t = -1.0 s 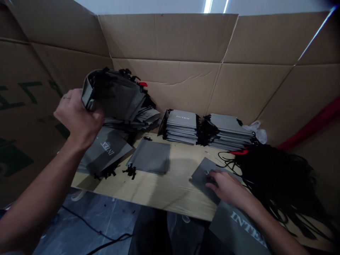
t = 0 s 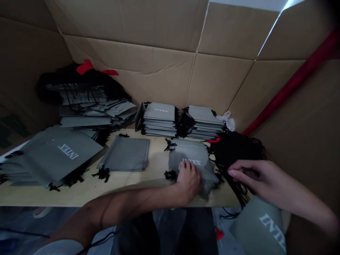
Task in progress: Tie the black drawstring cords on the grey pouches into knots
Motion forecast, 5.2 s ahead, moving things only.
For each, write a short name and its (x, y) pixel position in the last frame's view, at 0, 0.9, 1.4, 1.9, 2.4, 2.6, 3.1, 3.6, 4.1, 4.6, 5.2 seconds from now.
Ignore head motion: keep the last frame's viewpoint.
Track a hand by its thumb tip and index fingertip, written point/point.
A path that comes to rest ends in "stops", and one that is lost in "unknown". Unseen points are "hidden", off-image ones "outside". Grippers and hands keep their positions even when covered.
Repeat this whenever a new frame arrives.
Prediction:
grey INTEX pouch with black drawstring: (190, 156) (183, 140) (160, 106) (159, 133) (160, 139) (162, 140) (165, 135) (167, 131) (145, 133) (136, 158) (163, 132)
grey INTEX pouch with black drawstring: hidden (212, 187) (197, 169) (184, 170) (180, 155) (181, 152) (178, 147) (189, 156) (198, 186) (184, 152) (180, 143)
left hand: (204, 179)/(203, 168) (176, 125)/(175, 134) (138, 90)/(140, 91) (165, 122)/(180, 105) (174, 120)/(176, 119) (174, 117)/(172, 125) (172, 113)/(169, 126) (162, 104)/(172, 107) (154, 94)/(162, 101) (180, 109)/(178, 120) (174, 117)/(180, 110)

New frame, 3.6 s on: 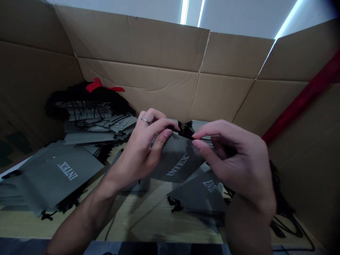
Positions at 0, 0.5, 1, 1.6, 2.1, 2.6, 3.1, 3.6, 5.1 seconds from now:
grey INTEX pouch with black drawstring: (174, 159) (151, 160) (142, 195) (170, 159) (166, 159) (168, 164) (169, 163) (171, 174) (176, 184)
grey INTEX pouch with black drawstring: (201, 191) (213, 233) (196, 188) (189, 172) (183, 188) (188, 191) (192, 186) (193, 198) (197, 207)
left hand: (170, 131)/(180, 132) (161, 119)/(169, 126) (190, 139)/(186, 146) (182, 144)/(189, 136) (177, 131)/(176, 127) (178, 136)/(179, 138) (180, 140)/(181, 142) (175, 154)/(184, 153) (175, 157)/(179, 158)
right hand: (194, 142)/(194, 141) (166, 184)/(170, 185) (179, 141)/(178, 141) (182, 139)/(189, 142) (173, 144)/(180, 141) (178, 146)/(181, 145) (188, 143)/(183, 142) (188, 153)/(187, 150) (188, 156)/(190, 154)

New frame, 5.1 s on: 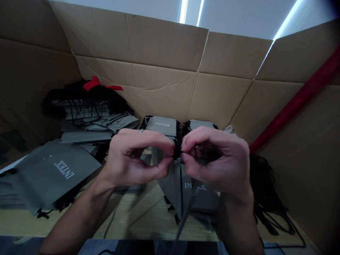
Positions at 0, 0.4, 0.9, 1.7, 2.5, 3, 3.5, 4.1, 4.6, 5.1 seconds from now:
grey INTEX pouch with black drawstring: (170, 183) (163, 197) (160, 185) (154, 193) (157, 187) (149, 159) (152, 187) (147, 190) (160, 186) (166, 179)
grey INTEX pouch with black drawstring: (189, 205) (184, 182) (197, 209) (199, 211) (208, 216) (188, 202) (206, 206) (198, 202) (191, 195) (188, 196)
left hand: (170, 157)/(173, 158) (181, 148)/(178, 152) (180, 155)/(178, 162) (177, 157)/(167, 168) (172, 168)/(170, 175) (177, 155)/(179, 157) (184, 168)/(178, 180) (177, 154)/(168, 166) (176, 151)/(171, 165) (171, 151)/(178, 150)
right hand: (183, 156)/(184, 154) (183, 148)/(184, 148) (181, 146)/(182, 149) (176, 151)/(178, 141) (172, 171)/(173, 152) (176, 156)/(182, 151) (175, 178)/(184, 162) (170, 160)/(177, 145) (184, 149)/(181, 146) (185, 150)/(182, 147)

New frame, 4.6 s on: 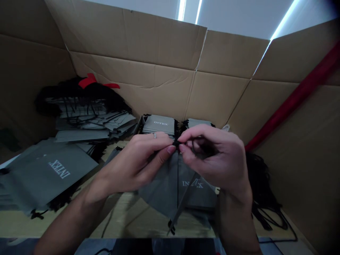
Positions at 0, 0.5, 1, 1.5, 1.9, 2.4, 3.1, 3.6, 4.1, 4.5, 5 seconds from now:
grey INTEX pouch with black drawstring: (158, 184) (164, 177) (172, 191) (150, 209) (146, 212) (134, 215) (122, 232) (141, 203) (147, 195) (141, 198) (139, 200)
grey INTEX pouch with black drawstring: (189, 193) (186, 194) (195, 200) (183, 201) (186, 203) (189, 205) (209, 220) (199, 206) (194, 197) stops
left hand: (174, 150)/(169, 163) (169, 150)/(176, 148) (169, 157)/(171, 157) (171, 160)/(167, 157) (184, 156)/(171, 164) (178, 162)/(162, 174) (177, 179)/(170, 187) (173, 156)/(172, 167) (171, 147)/(165, 160) (171, 148)/(164, 161) (171, 151)/(168, 163)
right hand: (182, 147)/(180, 144) (183, 148)/(180, 146) (180, 156)/(178, 155) (180, 158)/(182, 159) (183, 148)/(186, 149) (179, 163)/(180, 141) (181, 199)/(183, 173) (166, 168)/(171, 154) (173, 154)/(181, 129) (178, 138)/(178, 140) (169, 159)/(173, 144)

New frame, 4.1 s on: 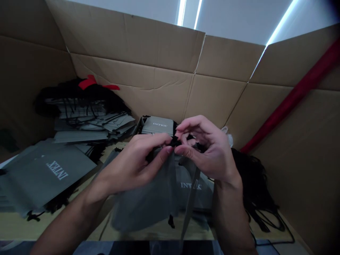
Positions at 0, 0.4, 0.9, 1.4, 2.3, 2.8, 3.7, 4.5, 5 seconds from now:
grey INTEX pouch with black drawstring: (144, 195) (139, 198) (137, 200) (143, 188) (138, 188) (142, 185) (146, 189) (149, 197) (152, 210)
grey INTEX pouch with black drawstring: (190, 197) (190, 196) (189, 196) (192, 202) (190, 195) (179, 191) (192, 193) (187, 203) (187, 200)
left hand: (169, 148)/(163, 160) (168, 149)/(161, 162) (169, 152)/(165, 164) (170, 155)/(166, 168) (166, 149)/(163, 162) (170, 145)/(172, 140) (172, 148)/(172, 150) (175, 159)/(171, 172) (173, 152)/(159, 168)
right hand: (170, 155)/(178, 131) (176, 139)/(176, 141) (166, 160)/(171, 146) (167, 164)/(174, 152) (165, 153)/(174, 137) (170, 139)/(173, 138) (169, 145)/(173, 138) (170, 158)/(174, 149) (169, 152)/(172, 141)

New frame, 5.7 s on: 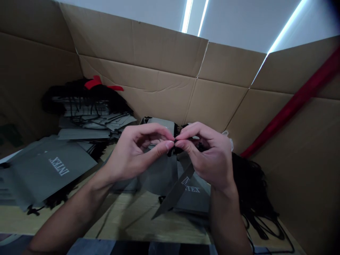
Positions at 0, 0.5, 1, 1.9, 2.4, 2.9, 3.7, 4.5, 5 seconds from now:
grey INTEX pouch with black drawstring: (158, 171) (151, 178) (147, 177) (132, 169) (155, 180) (154, 187) (129, 167) (162, 168) (156, 180)
grey INTEX pouch with black drawstring: (176, 188) (176, 198) (176, 193) (167, 181) (175, 195) (191, 181) (181, 173) (182, 177) (181, 183)
left hand: (177, 145)/(175, 144) (171, 139)/(170, 142) (171, 138)/(170, 138) (162, 137)/(164, 139) (173, 156)/(174, 159) (163, 133)/(162, 136) (162, 134)/(163, 138) (174, 141)/(176, 139) (173, 149)/(171, 149)
right hand: (173, 141)/(177, 142) (165, 146)/(171, 143) (175, 138)/(174, 138) (182, 139)/(177, 119) (171, 150)/(174, 111) (178, 134)/(177, 134) (170, 138)/(172, 142) (174, 130)/(177, 140) (166, 136)/(174, 146)

